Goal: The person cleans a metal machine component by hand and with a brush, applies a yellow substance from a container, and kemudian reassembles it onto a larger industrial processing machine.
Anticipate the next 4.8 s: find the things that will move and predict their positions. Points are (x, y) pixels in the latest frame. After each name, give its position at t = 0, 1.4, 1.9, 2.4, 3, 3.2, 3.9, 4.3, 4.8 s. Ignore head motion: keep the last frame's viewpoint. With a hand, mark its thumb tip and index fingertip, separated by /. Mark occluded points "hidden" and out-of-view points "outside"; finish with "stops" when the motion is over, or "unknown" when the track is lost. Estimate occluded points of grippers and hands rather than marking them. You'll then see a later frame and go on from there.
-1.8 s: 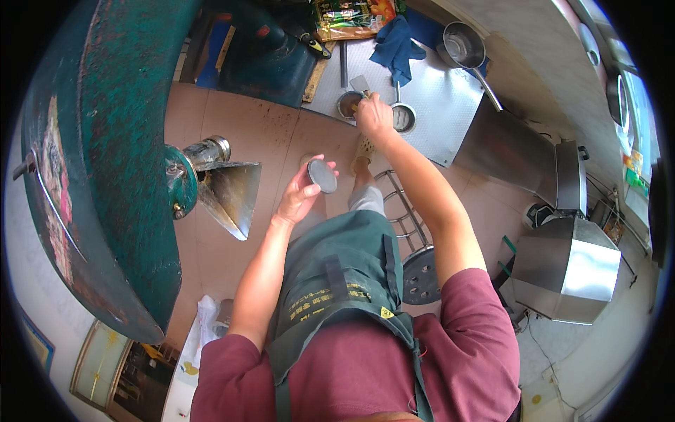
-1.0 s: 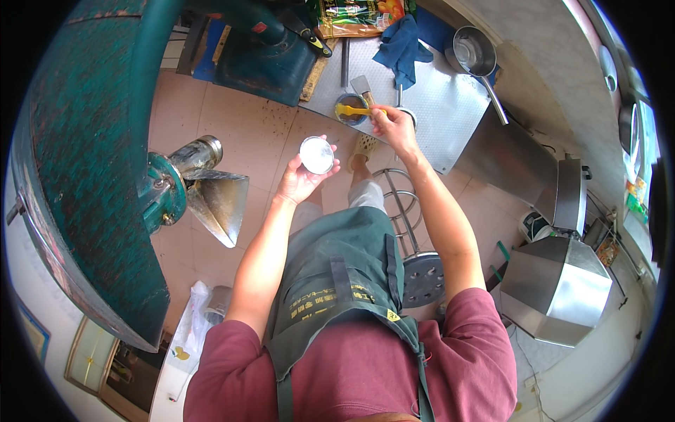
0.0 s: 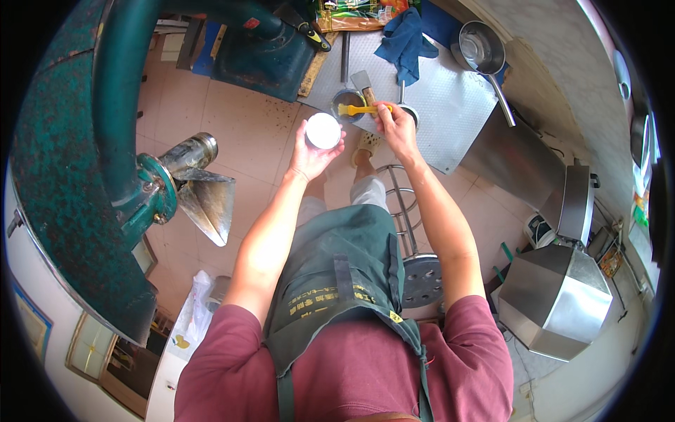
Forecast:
round perforated metal die plate: (323, 131) (340, 139) (336, 132) (338, 125) (339, 128) (333, 130) (337, 149) (372, 158) (434, 161)
yellow basting brush: (363, 110) (360, 130) (364, 129) (348, 154) (362, 123) (372, 127) (355, 105) (355, 105) hidden
steel ring cap with two rod handles: (406, 117) (406, 117) (406, 117) (406, 117) (406, 117) (406, 117) (400, 120) (396, 119) (414, 149)
left hand: (301, 121)/(331, 121) (312, 122)/(354, 125) (308, 124)/(344, 117) (311, 123)/(348, 112) (312, 127)/(344, 112) (305, 130)/(338, 116) (324, 160)/(341, 131) (365, 165)/(375, 139) (432, 186)/(443, 139)
right hand: (380, 106)/(374, 106) (385, 126)/(378, 125) (389, 139)/(385, 130) (371, 163)/(368, 153) (386, 133)/(383, 124) (391, 135)/(389, 125) (403, 137)/(414, 129) (392, 138)/(388, 145) (411, 177)/(409, 179)

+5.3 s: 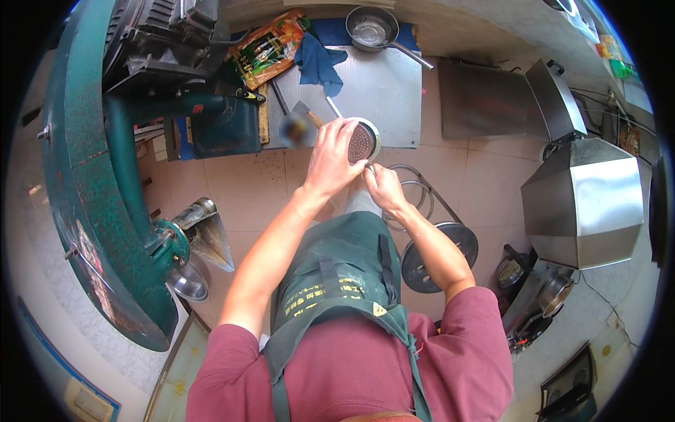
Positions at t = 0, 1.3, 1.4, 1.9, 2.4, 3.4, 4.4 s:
round perforated metal die plate: (359, 142) (288, 197) (287, 197) (288, 193) (286, 179) (290, 168) (282, 196)
yellow basting brush: hidden hidden hidden (301, 132) (299, 138) (300, 137) (275, 202)
steel ring cap with two rod handles: (359, 141) (288, 196) (287, 196) (287, 191) (286, 178) (290, 167) (281, 194)
left hand: (362, 161)/(357, 120) (259, 188)/(281, 169) (259, 189)/(281, 170) (262, 186)/(281, 169) (262, 174)/(280, 157) (266, 163)/(283, 148) (246, 185)/(273, 158)
right hand: (364, 170)/(367, 172) (304, 125)/(307, 123) (305, 126)/(309, 124) (311, 126)/(313, 123) (310, 132)/(310, 132) (313, 132)/(313, 132) (314, 203)/(296, 193)

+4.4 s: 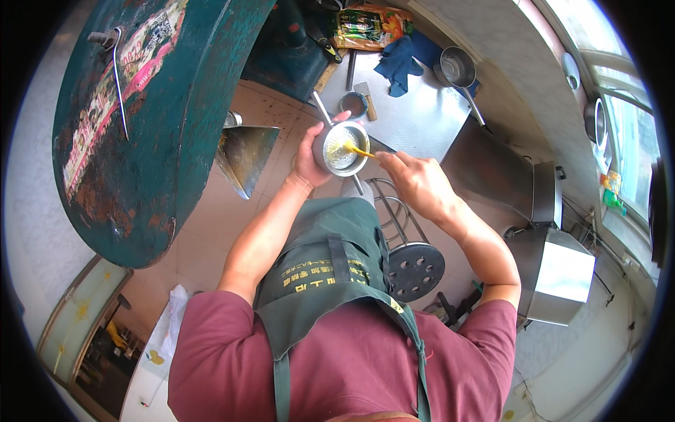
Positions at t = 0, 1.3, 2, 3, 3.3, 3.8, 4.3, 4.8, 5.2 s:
round perforated metal die plate: (342, 151) (333, 164) (332, 195) (298, 132) (298, 128) (295, 132) (289, 135) (287, 136) (273, 132)
yellow basting brush: (362, 152) (348, 148) (370, 197) (360, 109) (364, 106) stops
steel ring cap with two rod handles: (343, 149) (335, 162) (333, 195) (299, 131) (298, 126) (295, 131) (289, 133) (287, 135) (273, 131)
left hand: (318, 122)/(349, 114) (306, 135)/(341, 124) (313, 168)/(346, 162) (282, 120)/(305, 113) (280, 121)/(303, 109) (276, 128)/(298, 114) (270, 132)/(290, 116) (269, 133)/(287, 119) (253, 132)/(271, 115)
right hand: (393, 172)/(383, 155) (379, 178)/(368, 163) (396, 212)/(389, 205) (370, 112)/(372, 109) (377, 109)/(380, 105) (383, 119)/(383, 114) (379, 116)/(382, 111) (378, 119)/(382, 116) (384, 120)/(386, 113)

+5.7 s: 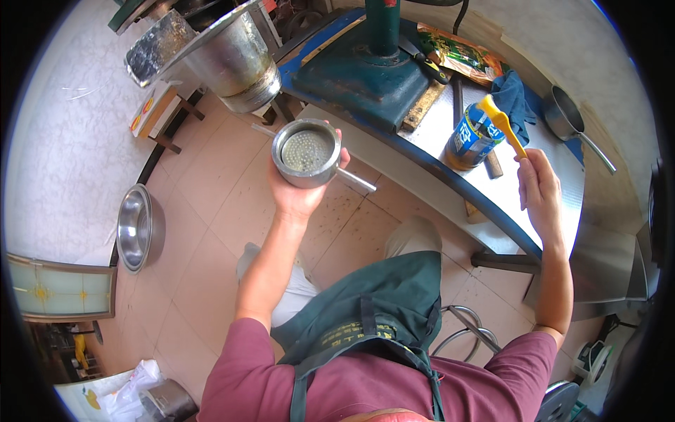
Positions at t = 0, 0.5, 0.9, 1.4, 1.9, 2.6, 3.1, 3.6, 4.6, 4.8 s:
round perforated metal die plate: (306, 152) (269, 145) hidden hidden hidden hidden hidden hidden (257, 141) (257, 143)
yellow basting brush: (504, 127) (309, 119) (332, 126) (327, 112) (320, 106) (324, 105) (308, 109) (298, 111) (301, 101) (319, 111)
steel ring cap with two rod handles: (307, 153) (270, 148) hidden hidden hidden hidden hidden hidden (257, 144) (260, 145)
left hand: (276, 143)/(312, 122) (244, 139)/(271, 119) unknown
right hand: (522, 161)/(516, 161) (318, 131)/(309, 135) (292, 140)/(284, 141) (278, 140)/(279, 138) (286, 139)/(288, 131) (291, 118)/(285, 117) (283, 130)/(278, 130) (275, 134)/(268, 133) (287, 111)/(281, 112) (311, 126)/(301, 126)

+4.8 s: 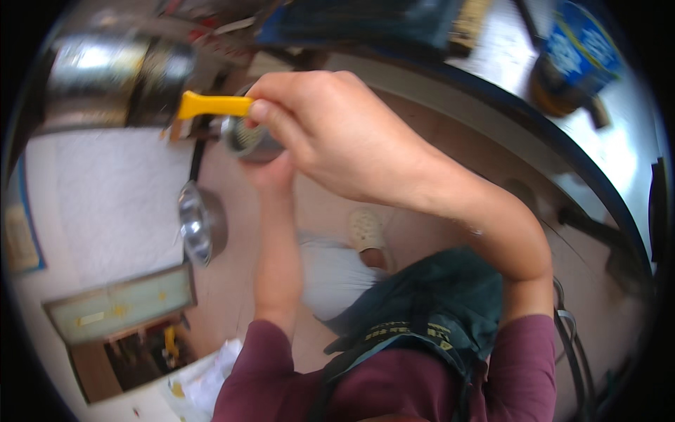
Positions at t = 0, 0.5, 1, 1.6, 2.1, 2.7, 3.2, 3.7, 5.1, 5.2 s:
round perforated metal die plate: (249, 134) (248, 118) hidden hidden hidden hidden hidden hidden hidden hidden
yellow basting brush: (217, 105) (629, 98) hidden hidden hidden hidden hidden (597, 107) stops
steel ring cap with two rod handles: (253, 135) (255, 118) (245, 129) (238, 124) (238, 129) (278, 102) (252, 114) (252, 117) (264, 106) (252, 113)
left hand: (217, 136)/(239, 100) (223, 120)/(254, 76) (207, 131)/(214, 86) (196, 128)/(197, 75) (197, 124)/(216, 66) (203, 100)/(239, 52) (196, 111)/(233, 55) (199, 115)/(210, 67) (224, 185)/(235, 169) (226, 186)/(237, 171)

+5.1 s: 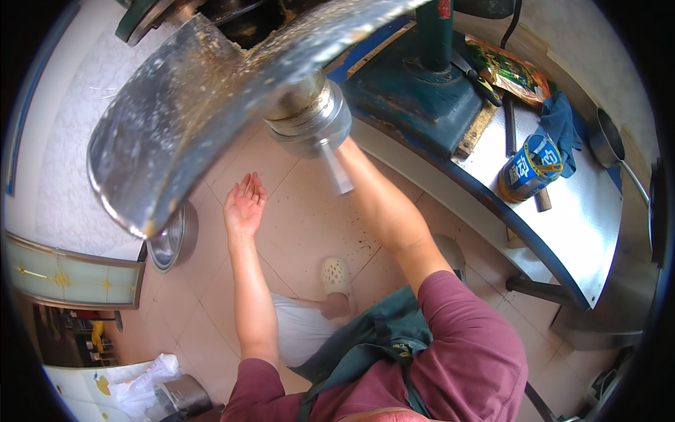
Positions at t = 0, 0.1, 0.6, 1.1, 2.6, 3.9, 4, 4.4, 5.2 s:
left hand: (235, 185)/(247, 175) (236, 187)/(248, 178) (241, 186)/(251, 175) (245, 187)/(255, 178) (240, 192)/(251, 181) (262, 183)/(269, 178) (270, 181)/(277, 175) (266, 181)/(275, 174) (276, 186)/(282, 173)
right hand: (301, 95)/(287, 77) (335, 85)/(321, 61) (243, 156)/(234, 122) (330, 206)/(316, 180) (356, 183)/(352, 124) (414, 156)/(388, 149) (294, 234)/(285, 221) (303, 165)/(306, 125) (238, 201)/(236, 197)

